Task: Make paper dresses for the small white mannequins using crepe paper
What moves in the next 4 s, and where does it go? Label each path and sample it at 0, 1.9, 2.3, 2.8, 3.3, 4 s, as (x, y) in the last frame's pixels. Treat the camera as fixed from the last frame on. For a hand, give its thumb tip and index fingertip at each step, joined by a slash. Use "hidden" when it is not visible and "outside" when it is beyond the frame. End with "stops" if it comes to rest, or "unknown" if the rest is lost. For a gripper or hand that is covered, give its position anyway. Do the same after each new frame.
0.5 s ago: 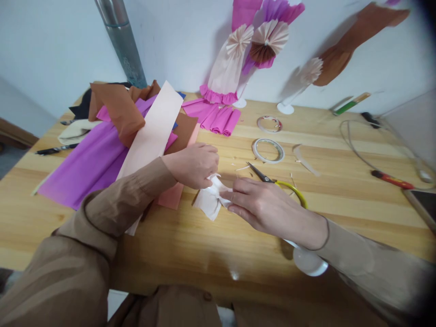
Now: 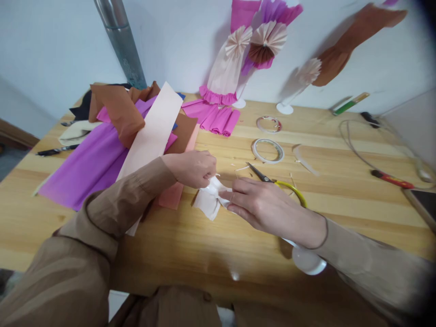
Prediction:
right hand: (227, 204)/(222, 199) (228, 203)/(222, 199) (227, 204)/(222, 199) (230, 205)/(222, 197) (242, 210)/(227, 197) (230, 208)/(226, 199)

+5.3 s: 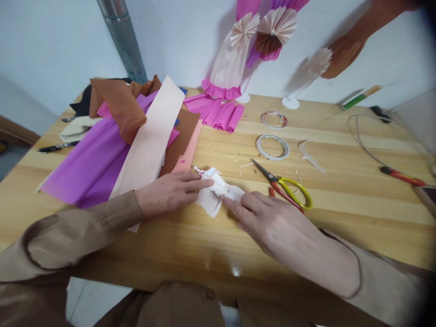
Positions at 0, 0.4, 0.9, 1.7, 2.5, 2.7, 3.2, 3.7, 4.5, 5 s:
small cream crepe paper piece: (212, 193) (212, 193) (212, 193) (212, 194) (212, 189) (212, 187) (210, 189) (210, 184) (215, 181) (215, 180)
left hand: (198, 198)/(191, 201) (195, 198)/(190, 201) (186, 194)/(186, 206) (203, 204)/(195, 207) (202, 204)/(200, 203) (203, 205)/(199, 202) (198, 205)/(192, 207) (195, 190)/(192, 195) (206, 175)/(203, 180) (206, 174)/(203, 180)
right hand: (242, 212)/(226, 198) (250, 212)/(230, 191) (236, 207)/(224, 192) (234, 205)/(220, 192) (242, 205)/(218, 189) (245, 206)/(219, 191) (246, 206)/(227, 187) (246, 203)/(234, 185) (246, 204)/(235, 184) (233, 207)/(220, 195)

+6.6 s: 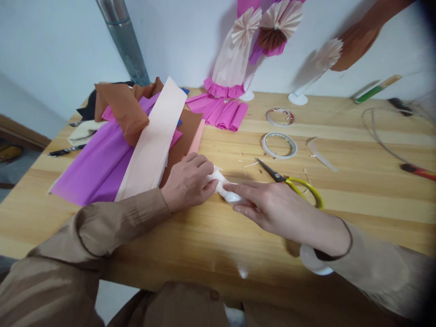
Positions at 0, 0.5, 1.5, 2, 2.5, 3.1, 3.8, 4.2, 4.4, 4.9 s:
small white mannequin with brown collar: (232, 193) (236, 197) (235, 198) (242, 192) (246, 163) (286, 139) (280, 157) (272, 175) (269, 176) (266, 177)
small cream crepe paper piece: (219, 182) (220, 183) (220, 183) (223, 174) (241, 136) (311, 99) (286, 118) (273, 144) (269, 145) (267, 147)
left hand: (211, 177)/(208, 177) (211, 175)/(208, 177) (211, 175)/(209, 176) (209, 155)/(208, 151) (217, 136)/(219, 132) (269, 113)/(266, 111) (301, 152)/(287, 169) (285, 167)/(278, 185) (284, 169)/(275, 186) (284, 170)/(269, 185)
right hand: (237, 202)/(224, 188) (238, 199)/(225, 190) (237, 210)/(226, 185) (245, 205)/(235, 170) (250, 176)/(226, 177) (273, 160)/(262, 153) (325, 122)/(336, 115) (307, 131)/(303, 127) (299, 134)/(295, 137) (292, 141)/(292, 147)

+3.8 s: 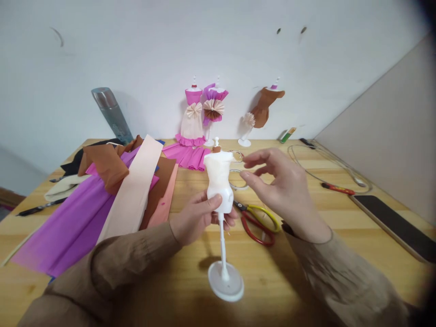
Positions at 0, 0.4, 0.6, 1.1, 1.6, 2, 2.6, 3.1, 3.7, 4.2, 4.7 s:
small white mannequin with brown collar: (221, 198) (224, 210) (223, 212) (223, 212) (223, 215) (225, 217) (223, 220) (221, 220) (221, 222) stops
small cream crepe paper piece: (218, 173) (221, 186) (220, 187) (219, 188) (220, 190) (222, 191) (221, 196) (218, 197) (214, 202) stops
left hand: (225, 195)/(230, 205) (227, 205)/(233, 218) (227, 206)/(232, 219) (229, 206)/(229, 219) (231, 209)/(228, 220) (235, 212)/(229, 224) (238, 217)/(227, 228) (235, 215)/(225, 230) (203, 202)/(196, 210) (207, 197)/(209, 196) (206, 192)/(207, 199)
right hand: (241, 172)/(245, 168) (239, 175)/(235, 174) (236, 178)/(233, 181) (233, 183)/(234, 187) (234, 185)/(232, 189) (236, 181)/(233, 185) (233, 184)/(229, 187) (230, 186)/(227, 190) (220, 191)/(220, 194) (220, 192)/(214, 190) (220, 191)/(211, 191)

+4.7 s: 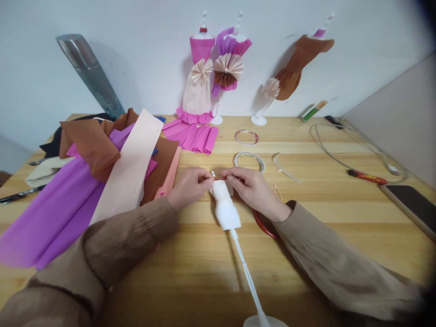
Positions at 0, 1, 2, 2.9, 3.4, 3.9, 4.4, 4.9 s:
small white mannequin with brown collar: (228, 216) (228, 219) (235, 218) (245, 229) (247, 233) (244, 226) (242, 229) (251, 234)
small cream crepe paper piece: (221, 193) (221, 195) (223, 191) (231, 197) (234, 200) (232, 191) (228, 192) (248, 197)
left hand: (212, 180)/(213, 187) (209, 182)/(209, 187) (243, 210)/(232, 208) (259, 225)/(242, 214) (267, 235)/(241, 220) (249, 225)/(241, 211) (242, 224)/(247, 224) (265, 235)/(247, 220)
right hand: (229, 177)/(218, 178) (225, 183)/(219, 181) (240, 177)/(225, 172) (246, 184)/(240, 184) (248, 181)/(243, 186) (250, 185)/(260, 199) (233, 198)/(258, 202) (251, 163)/(251, 162)

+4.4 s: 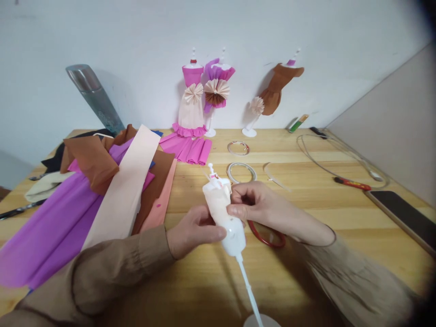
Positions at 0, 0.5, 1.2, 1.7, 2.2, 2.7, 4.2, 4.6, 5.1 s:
small white mannequin with brown collar: (232, 238) (240, 243) (230, 224) (229, 222) (228, 219) (216, 200) (225, 221) (232, 231) (237, 245)
small cream crepe paper piece: (219, 203) (235, 208) (218, 194) (215, 193) (211, 191) (198, 176) (225, 183) (233, 193) (243, 201)
left hand: (230, 233)/(238, 233) (250, 242)/(238, 229) (222, 221)/(234, 205) (223, 218)/(228, 207) (229, 218)/(226, 207) (238, 204)/(220, 198) (234, 209)/(239, 198) (241, 216)/(247, 209) (243, 221)/(254, 222)
right hand: (223, 208)/(247, 211) (236, 177)/(237, 175) (235, 193)/(245, 205) (224, 199)/(243, 205) (226, 193)/(220, 202) (219, 207)/(202, 190) (247, 189)/(242, 187) (263, 184)/(261, 179) (269, 182)/(263, 177)

